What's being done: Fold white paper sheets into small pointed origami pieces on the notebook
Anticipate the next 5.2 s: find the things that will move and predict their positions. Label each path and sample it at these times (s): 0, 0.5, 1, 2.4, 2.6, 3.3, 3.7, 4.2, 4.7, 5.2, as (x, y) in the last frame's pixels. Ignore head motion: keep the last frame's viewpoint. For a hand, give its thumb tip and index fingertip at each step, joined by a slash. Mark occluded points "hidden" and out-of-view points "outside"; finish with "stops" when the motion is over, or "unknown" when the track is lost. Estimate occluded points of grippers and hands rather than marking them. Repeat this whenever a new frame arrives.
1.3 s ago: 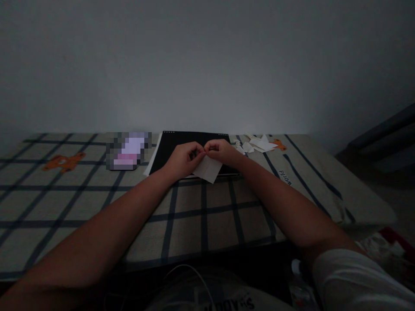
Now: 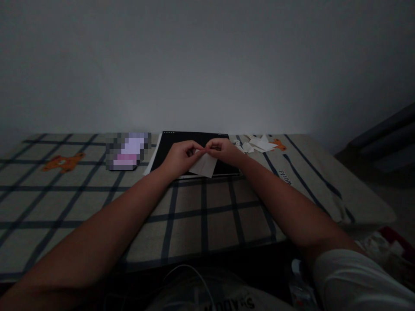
white creased paper sheet: (204, 165) (203, 160) (201, 161) (201, 151) (202, 149) (207, 147) (205, 142) (199, 138) (193, 136) (201, 143)
left hand: (206, 152)/(202, 153) (203, 150)/(202, 150) (203, 152)/(202, 152) (194, 142)/(195, 142) (194, 143)/(194, 137) (195, 144)/(197, 142) (192, 140)/(192, 141) (186, 136)/(187, 138) (185, 135)/(185, 137) (191, 143)/(190, 134)
right hand: (206, 152)/(207, 152) (204, 150)/(206, 150) (206, 154)/(206, 152) (207, 145)/(210, 148) (208, 143)/(210, 147) (210, 142)/(209, 138) (213, 135)/(210, 139) (211, 146)/(211, 140) (206, 157)/(208, 144) (205, 146)/(205, 147)

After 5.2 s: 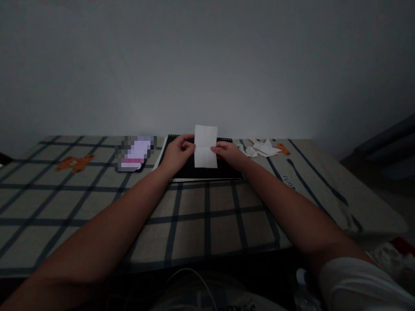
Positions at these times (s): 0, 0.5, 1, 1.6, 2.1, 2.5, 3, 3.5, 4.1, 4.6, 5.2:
white creased paper sheet: (206, 147) (206, 147) (209, 140) (201, 141) (204, 144) (204, 142) (207, 144) (205, 140) (204, 140) (206, 151) (203, 156)
left hand: (196, 146)/(195, 137) (199, 146)/(196, 139) (201, 147)/(199, 140) (197, 142)/(201, 142) (203, 145)/(206, 146) (196, 141)/(195, 138) (199, 144)/(197, 140) (188, 138)/(189, 141) (187, 141)/(188, 139) (193, 144)/(190, 143) (194, 146)/(193, 147)
right hand: (209, 150)/(210, 150) (210, 148)/(210, 151) (213, 141)/(218, 143) (210, 147)/(207, 143) (208, 147)/(207, 140) (215, 142)/(210, 144) (214, 143)/(209, 143) (220, 139)/(219, 143) (221, 142)/(221, 141) (219, 142)/(219, 141) (216, 148)/(214, 145)

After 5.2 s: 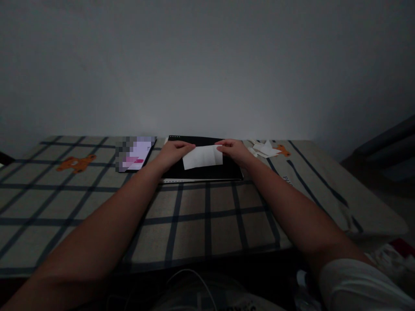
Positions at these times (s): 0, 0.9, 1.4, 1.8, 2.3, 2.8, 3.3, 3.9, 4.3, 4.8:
white creased paper sheet: (204, 156) (208, 171) (200, 164) (202, 166) (208, 167) (207, 157) (206, 163) (204, 163) (207, 156) (208, 158)
left hand: (195, 147)/(194, 148) (205, 158)/(204, 160) (195, 153)/(194, 154) (199, 154)/(197, 156) (201, 154)/(201, 155) (194, 146)/(192, 140) (205, 169)/(204, 155) (200, 170)/(199, 149) (200, 162)/(204, 160) (201, 162)/(204, 159)
right hand: (217, 149)/(214, 146) (209, 159)/(207, 161) (216, 156)/(216, 160) (215, 160)/(215, 162) (210, 157)/(209, 160) (215, 154)/(215, 155) (211, 163)/(209, 159) (207, 170)/(205, 160) (208, 165)/(211, 161) (214, 158)/(212, 152)

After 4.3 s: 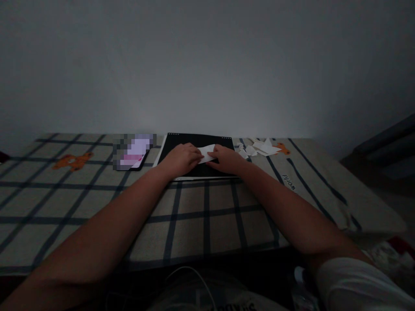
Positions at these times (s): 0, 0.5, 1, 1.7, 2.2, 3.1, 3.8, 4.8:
white creased paper sheet: (206, 155) (207, 156) (205, 156) (205, 156) (204, 156) (204, 153) (207, 163) (208, 163)
left hand: (199, 160)/(203, 158) (200, 160)/(203, 157) (198, 160)/(201, 147) (193, 154)/(195, 152) (190, 159)/(195, 159) (192, 156)/(197, 155) (202, 163)/(203, 156) (203, 164)/(203, 157)
right hand: (207, 164)/(210, 159) (213, 157)/(211, 150) (213, 158)/(211, 149) (217, 152)/(215, 152) (220, 156)/(216, 158) (215, 164)/(213, 159) (206, 162)/(202, 158) (207, 163)/(202, 152)

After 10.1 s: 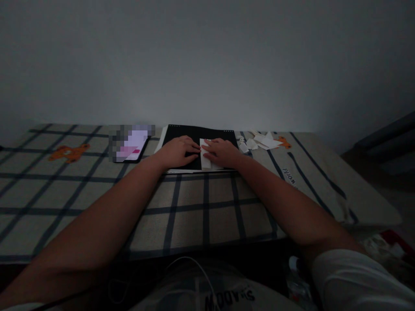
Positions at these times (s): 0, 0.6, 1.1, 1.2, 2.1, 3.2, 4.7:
right hand: (204, 155)/(201, 148) (204, 155)/(201, 147) (205, 152)/(202, 144) (207, 151)/(203, 146) (207, 152)/(204, 149) (209, 152)/(207, 150) (210, 147)/(210, 148)

